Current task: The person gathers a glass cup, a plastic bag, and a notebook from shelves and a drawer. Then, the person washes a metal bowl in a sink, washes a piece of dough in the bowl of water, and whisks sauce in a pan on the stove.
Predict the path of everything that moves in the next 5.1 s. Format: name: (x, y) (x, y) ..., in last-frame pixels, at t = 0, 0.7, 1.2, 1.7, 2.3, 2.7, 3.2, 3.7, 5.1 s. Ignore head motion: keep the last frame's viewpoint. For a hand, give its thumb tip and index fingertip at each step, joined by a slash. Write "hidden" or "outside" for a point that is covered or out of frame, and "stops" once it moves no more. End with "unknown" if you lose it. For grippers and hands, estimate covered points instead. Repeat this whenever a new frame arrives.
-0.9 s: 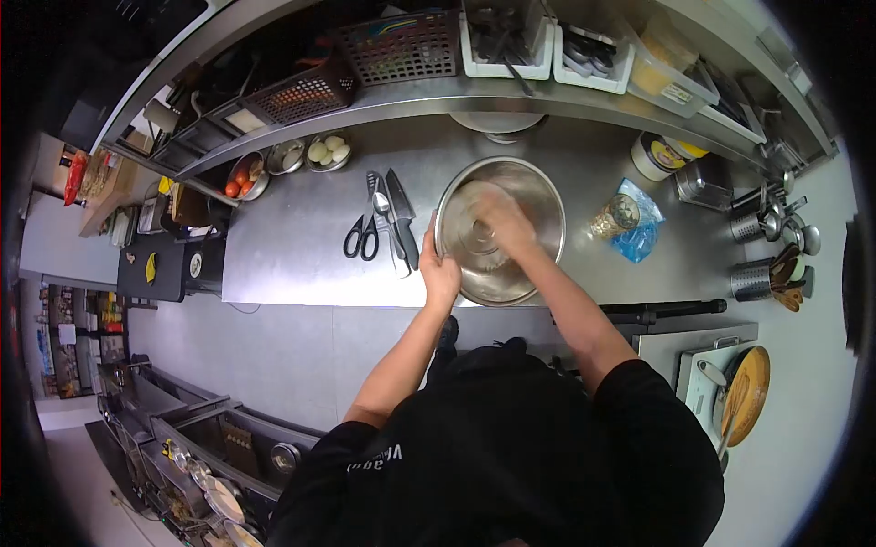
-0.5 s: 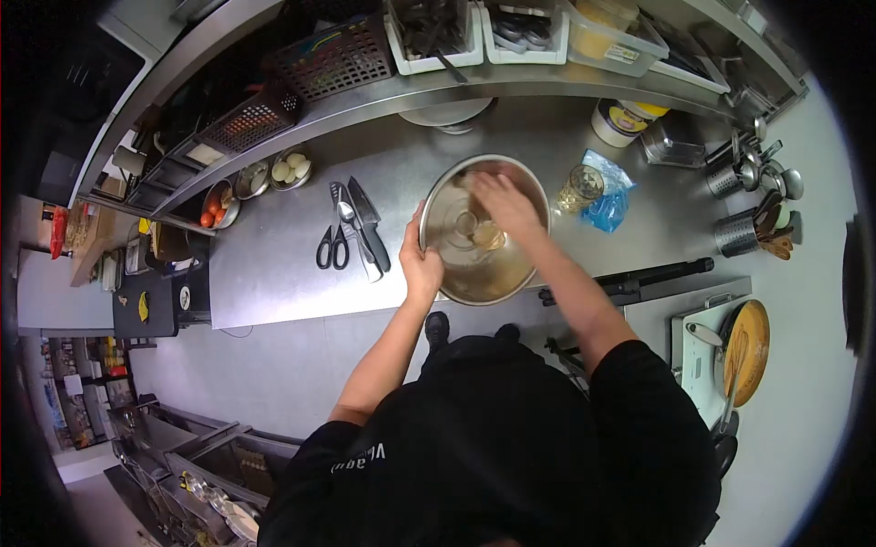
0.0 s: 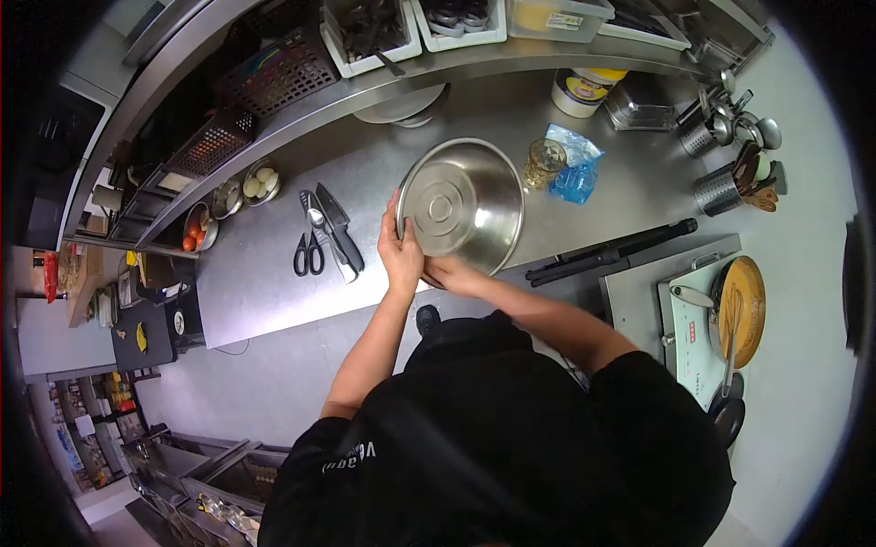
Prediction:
large steel mixing bowl: (460, 212) (459, 213) (456, 215) (452, 209) (436, 209) (442, 212) (450, 218) (438, 222) (458, 209)
crumpled paper towel wad: (428, 269) (410, 212) (458, 180) (456, 203) (455, 230) (454, 247) (407, 179) (434, 266) (547, 437)
left hand: (408, 223)/(402, 199) (403, 216)/(399, 199) (399, 216)/(391, 192) (397, 210)/(382, 189) (377, 224)/(363, 198) (387, 214)/(377, 196) (395, 244)/(382, 206) (380, 246)/(371, 206) (410, 219)/(381, 197)
right hand: (424, 270)/(416, 265) (426, 236)/(404, 222) (471, 210)/(461, 184) (417, 249)/(409, 243) (425, 250)/(407, 232) (427, 256)/(427, 242) (412, 173)/(406, 169) (430, 274)/(434, 266) (545, 448)/(544, 441)

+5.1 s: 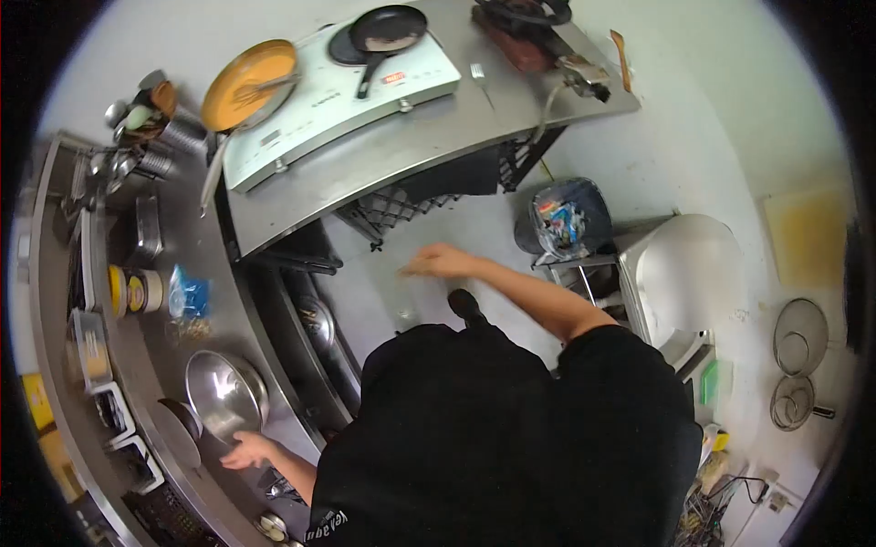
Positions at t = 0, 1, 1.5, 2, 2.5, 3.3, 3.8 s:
metal wire whisk: (263, 88) (259, 88) (265, 78) (227, 82) (278, 75) (251, 101) (263, 96)
left hand: (235, 436)/(224, 458) (206, 244)/(184, 227) (218, 184)/(211, 164) (219, 165)/(211, 155) stops
right hand: (417, 273)/(415, 272) (265, 84)/(272, 76) (264, 78)/(273, 70) (216, 48)/(217, 50) (259, 53)/(269, 47) (242, 77)/(243, 75) (260, 69)/(258, 68)

